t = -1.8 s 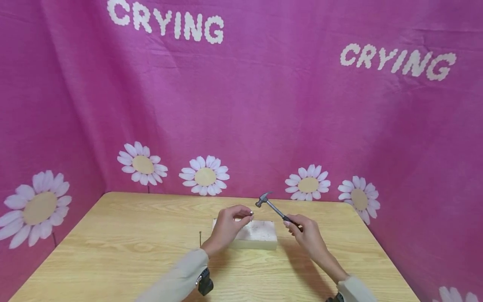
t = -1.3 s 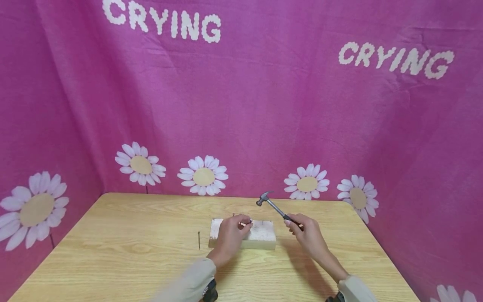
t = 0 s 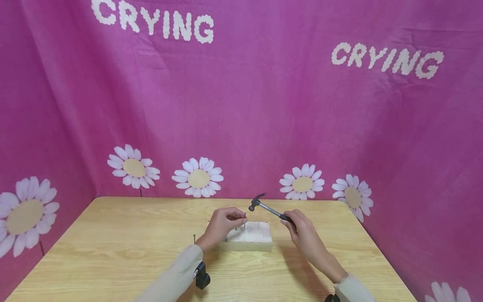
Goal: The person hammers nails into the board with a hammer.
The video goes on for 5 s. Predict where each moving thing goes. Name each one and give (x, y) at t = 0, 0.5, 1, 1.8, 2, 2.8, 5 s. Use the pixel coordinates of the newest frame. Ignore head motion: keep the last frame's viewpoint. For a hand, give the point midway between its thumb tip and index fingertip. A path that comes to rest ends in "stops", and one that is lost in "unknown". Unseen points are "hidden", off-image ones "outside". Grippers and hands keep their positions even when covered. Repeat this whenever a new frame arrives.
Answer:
small claw hammer: (272, 211) (271, 213) (268, 209) (271, 195) (268, 208) (274, 194) hidden
right hand: (283, 217) (281, 218) (279, 215) (280, 205) (281, 208) (284, 202) unknown

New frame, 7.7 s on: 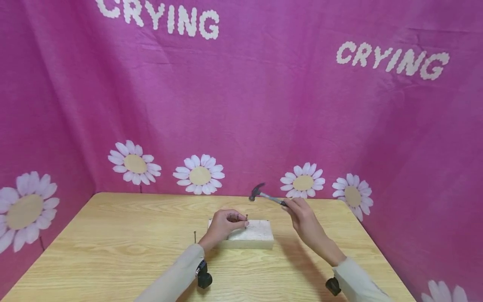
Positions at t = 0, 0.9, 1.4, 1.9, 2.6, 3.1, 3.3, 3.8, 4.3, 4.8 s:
small claw hammer: (273, 199) (277, 191) (272, 201) (267, 211) (276, 204) (282, 207) (286, 208) (287, 211) (290, 214) (298, 221)
long metal nail: (247, 221) (249, 222) (248, 223) (246, 225) (252, 211) stops
left hand: (251, 219) (251, 219) (250, 220) (251, 220) (244, 214) (239, 214) (235, 213) (229, 203) (235, 198) (243, 194)

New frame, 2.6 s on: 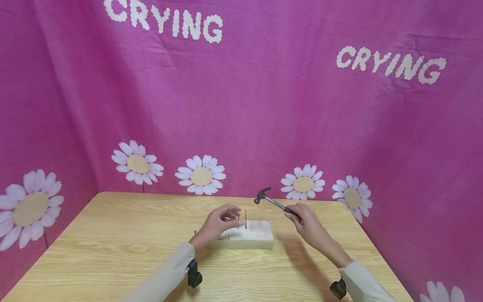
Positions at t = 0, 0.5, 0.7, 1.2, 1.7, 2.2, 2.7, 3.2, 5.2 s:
small claw hammer: (277, 204) (283, 207) (286, 208) (287, 212) (290, 215) (298, 221) (298, 222) (300, 222) (298, 214)
long metal nail: (246, 219) (246, 219) (246, 219) (246, 219) (246, 219) (246, 219) (246, 219) (268, 190) (280, 188)
left hand: (245, 214) (240, 214) (236, 213) (230, 203) (236, 199) (244, 195) (252, 196) (258, 201) (256, 193)
right hand: (286, 210) (290, 214) (292, 215) (296, 219) (299, 222) (306, 227) (307, 228) (310, 229) (301, 218)

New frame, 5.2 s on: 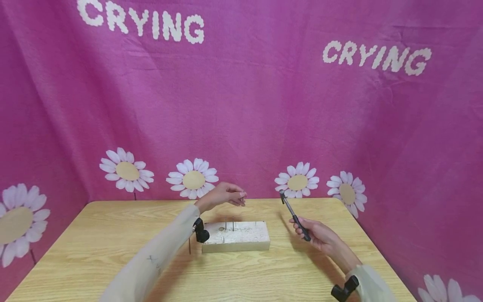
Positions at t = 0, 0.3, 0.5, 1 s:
small claw hammer: (292, 213) (288, 213) (285, 213) (272, 210)
long metal nail: (244, 200) (241, 200) (239, 204) (239, 214)
left hand: (249, 194) (245, 197) (245, 201) (244, 209)

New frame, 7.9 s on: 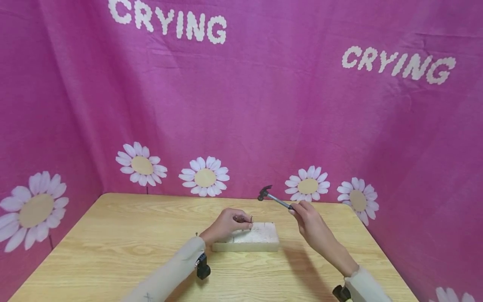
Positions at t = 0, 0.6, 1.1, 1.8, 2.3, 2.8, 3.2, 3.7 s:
small claw hammer: (281, 202) (284, 210) (296, 217) (293, 220) stops
long metal nail: (196, 235) (196, 235) (196, 235) (197, 238) (217, 211) (248, 209) (257, 218) (257, 225)
left hand: (255, 221) (225, 206) (201, 231) (199, 232) (223, 203) (253, 201) (262, 211) (262, 216)
right hand: (291, 209) (292, 216) (295, 223) (289, 228) (286, 227) (288, 226) stops

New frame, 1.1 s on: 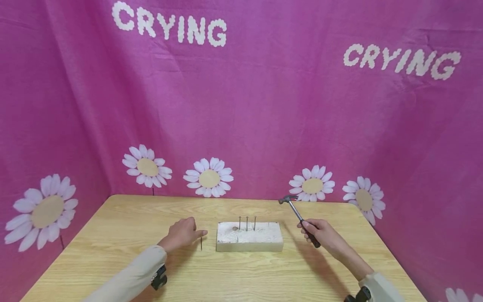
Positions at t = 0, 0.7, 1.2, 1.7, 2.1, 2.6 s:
small claw hammer: (300, 217) (296, 219) stops
long metal nail: (202, 242) (200, 237) (219, 211) (250, 209) (259, 218) (259, 224)
left hand: (206, 231) (203, 232) (227, 203) (256, 201) (265, 211) (266, 216)
right hand: (299, 223) (293, 228) (289, 227) (291, 225) stops

